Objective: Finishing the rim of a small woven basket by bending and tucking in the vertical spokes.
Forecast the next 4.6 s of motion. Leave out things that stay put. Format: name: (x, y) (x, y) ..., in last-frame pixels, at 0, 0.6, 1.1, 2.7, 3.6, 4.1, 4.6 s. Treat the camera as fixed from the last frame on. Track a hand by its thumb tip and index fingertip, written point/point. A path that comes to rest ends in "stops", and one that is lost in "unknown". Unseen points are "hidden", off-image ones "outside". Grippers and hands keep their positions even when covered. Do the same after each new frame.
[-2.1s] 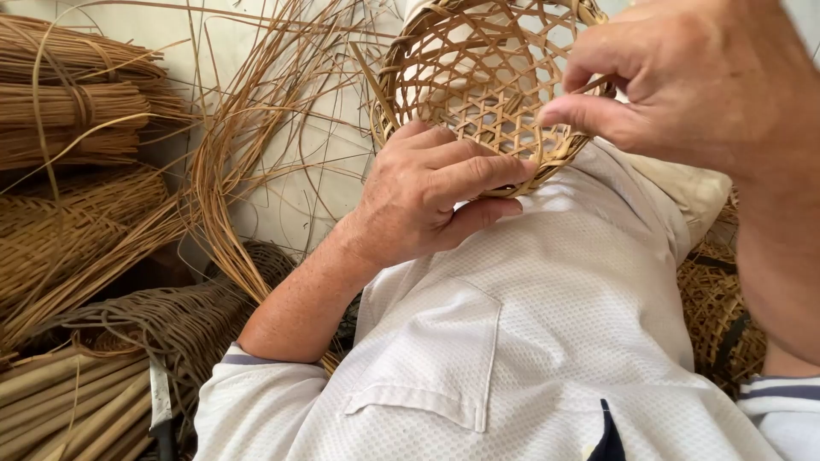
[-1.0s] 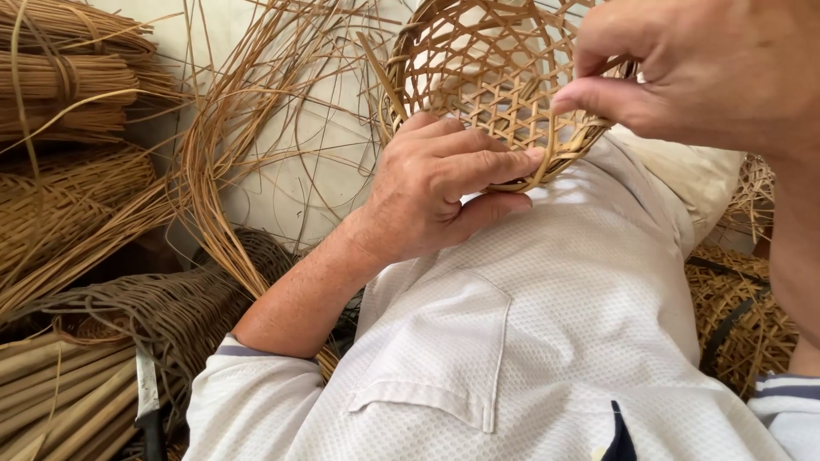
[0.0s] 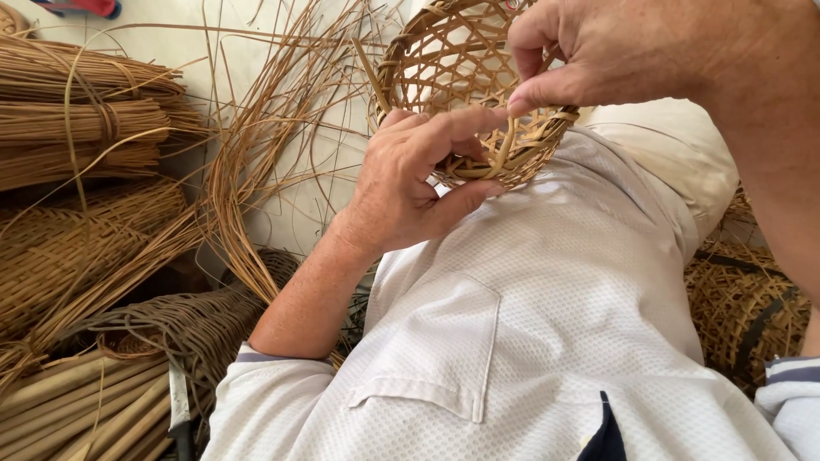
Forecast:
long thin rattan binding strip: (528, 87) (522, 89) (525, 86) (728, 154) (661, 49) (681, 41) (640, 92)
left hand: (508, 189)/(498, 119) (508, 176)/(487, 157) (509, 176)/(487, 163) (521, 191)/(491, 184) (521, 197)/(495, 184) stops
right hand: (521, 111)/(544, 102) (513, 110)/(534, 97) (516, 109)/(542, 96) (692, 29)/(643, 18) (696, 5)/(671, 28) outside (516, 86)/(522, 74)

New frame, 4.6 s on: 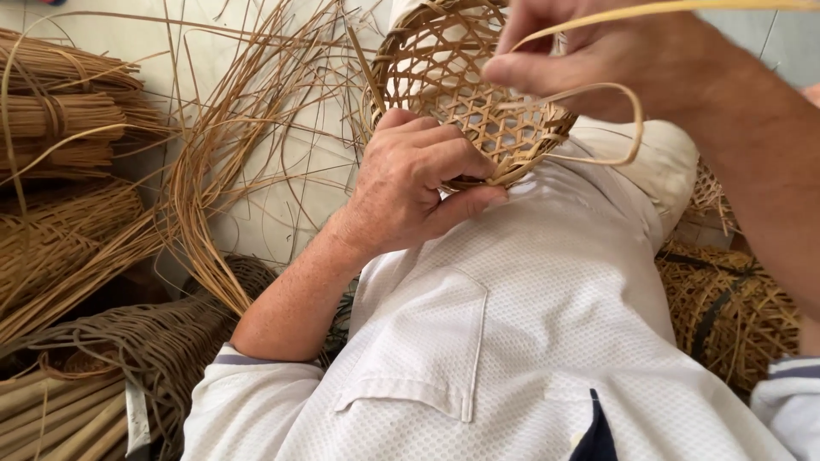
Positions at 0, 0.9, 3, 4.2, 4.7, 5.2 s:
small round woven basket: (474, 90) (480, 91) (481, 89) (494, 90) stops
long thin rattan binding strip: (621, 90) (529, 60) (538, 66) (496, 76) (507, 70) (529, 81)
left hand: (509, 200)/(477, 186) (512, 209)/(483, 188) (506, 195)/(469, 182) (514, 209)/(476, 188) (515, 207)/(493, 170) (507, 206)/(501, 115)
right hand: (501, 83)/(506, 70) (472, 147)/(496, 154) (484, 108)/(464, 36) (481, 184)/(527, 177) (493, 165)/(540, 171) (516, 162)/(555, 177)

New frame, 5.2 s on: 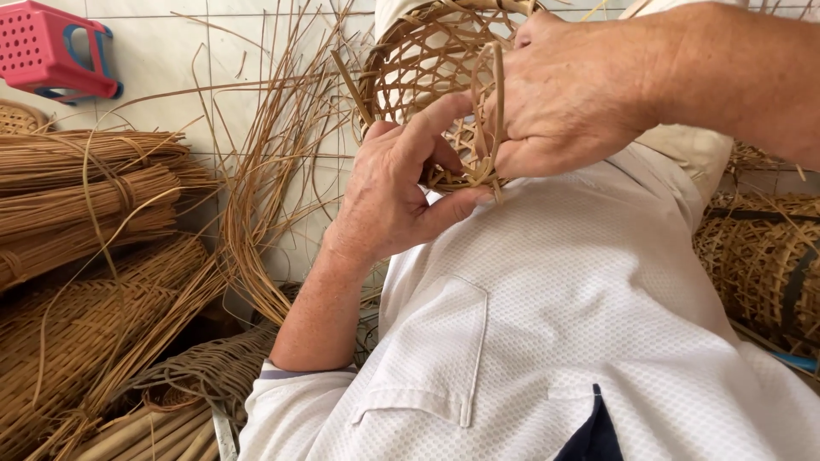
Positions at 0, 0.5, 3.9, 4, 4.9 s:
small round woven basket: (456, 87) (451, 85) (454, 53) (448, 63) (450, 82)
long thin rattan binding strip: (497, 70) (492, 65) (673, 136) (620, 224) (635, 245)
left hand: (497, 202)/(470, 113) (496, 183)/(486, 123) (483, 64)/(442, 14) (486, 74)/(453, 28) (512, 197)/(490, 139)
right hand: (503, 155)/(550, 160) (466, 177)/(506, 123) (802, 158)/outside (585, 159)/(591, 89) (523, 166)/(532, 151)

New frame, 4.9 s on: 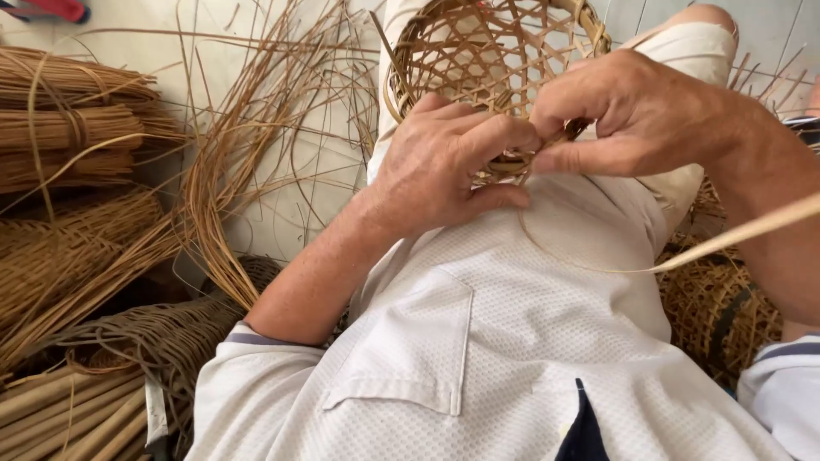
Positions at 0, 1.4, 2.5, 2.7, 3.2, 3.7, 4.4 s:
small round woven basket: (497, 74) (492, 72) (500, 69) (485, 67) (484, 64) (492, 81) (493, 82)
long thin rattan binding strip: (647, 270) (649, 170) (557, 245) (633, 271) (634, 234) (621, 116) (597, 129)
left hand: (534, 204)/(527, 141) (518, 170)/(526, 143) (531, 160)/(526, 137) (527, 159)/(519, 128) (529, 156)/(518, 124) (542, 198)/(533, 151) (537, 197)/(533, 165)
right hand: (549, 174)/(562, 161) (511, 237)/(505, 214) (564, 298)/(610, 315) (608, 288)/(591, 252) (516, 193)/(516, 171) (591, 175)/(578, 199) (559, 195)/(557, 209)

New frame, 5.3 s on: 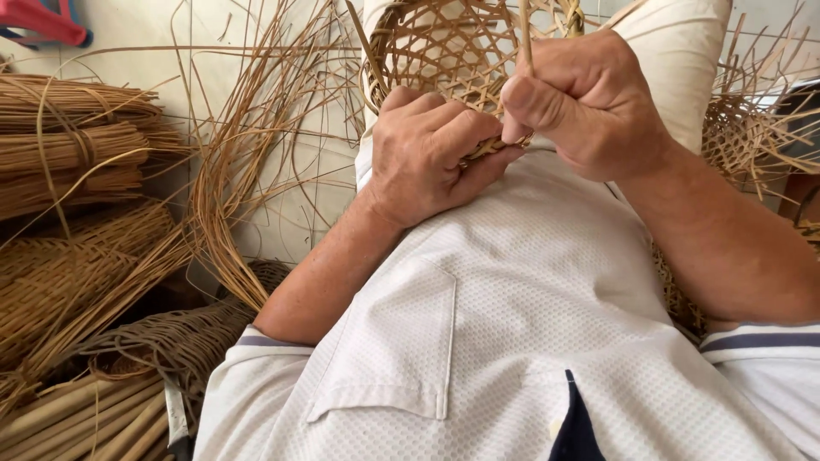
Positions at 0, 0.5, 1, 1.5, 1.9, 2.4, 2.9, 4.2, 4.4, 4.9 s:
small round woven basket: (471, 61) (476, 61) (453, 71) (456, 62) (447, 63) (442, 70) (444, 53) (437, 76) (433, 76) (420, 77)
long thin rattan binding strip: (528, 61) (557, 62) (559, 70) (581, 3) (549, 23) (525, 24) (536, 30) (553, 60) (545, 60) (494, 53)
left hand: (522, 146)/(488, 140) (475, 189)/(486, 105) (473, 178)/(453, 138) (468, 163)/(450, 105) (470, 163)/(449, 123) (456, 161)/(444, 144) (489, 154)/(457, 146) (485, 168)/(450, 138) (481, 170)/(445, 141) (460, 164)/(428, 146)
right hand: (508, 96)/(514, 140) (539, 121)/(540, 155) (534, 134)/(528, 156) (572, 40)/(561, 96) (545, 60)/(536, 115) (526, 73)/(524, 121) (504, 83)/(492, 117) (516, 79)/(530, 85) (505, 75)/(512, 79) (465, 56)/(477, 68)

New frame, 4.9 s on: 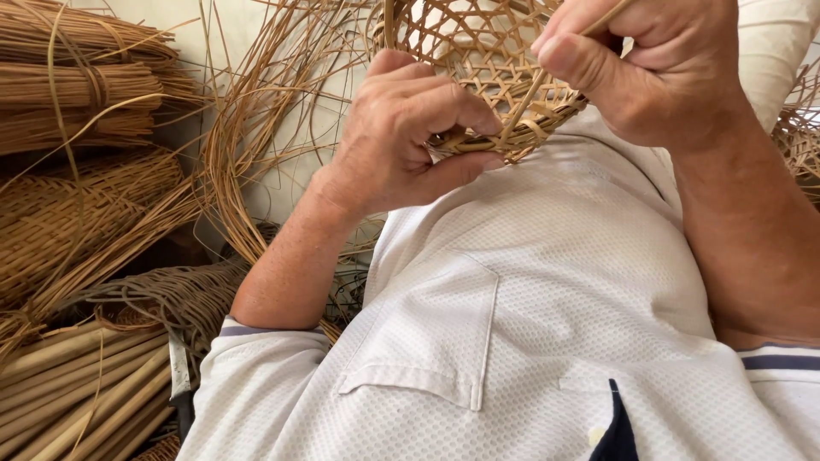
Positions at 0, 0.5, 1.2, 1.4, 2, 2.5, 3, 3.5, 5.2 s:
small round woven basket: (487, 61) (477, 65) (488, 61) (490, 55) (486, 51) (463, 129) (461, 141) (520, 58) (507, 41)
long thin rattan binding strip: (570, 45) (528, 53) (557, 26) (573, 6) (575, 4) (543, 120) (519, 108) (617, 35) (578, 1)
left hand: (514, 160)/(484, 137) (516, 150)/(497, 91) (521, 148)/(488, 144) (513, 149)/(483, 149) (507, 158)/(480, 148) (483, 195)/(460, 193) (479, 197)/(460, 193) (531, 158)/(504, 151) (525, 150)/(498, 142)
right hand: (537, 44)/(548, 58) (524, 30)/(538, 52) (531, 46)/(552, 64) outside/(663, 15) (534, 4)/outside (653, 125)/(653, 130) (610, 188)/(608, 184) (614, 22)/outside outside

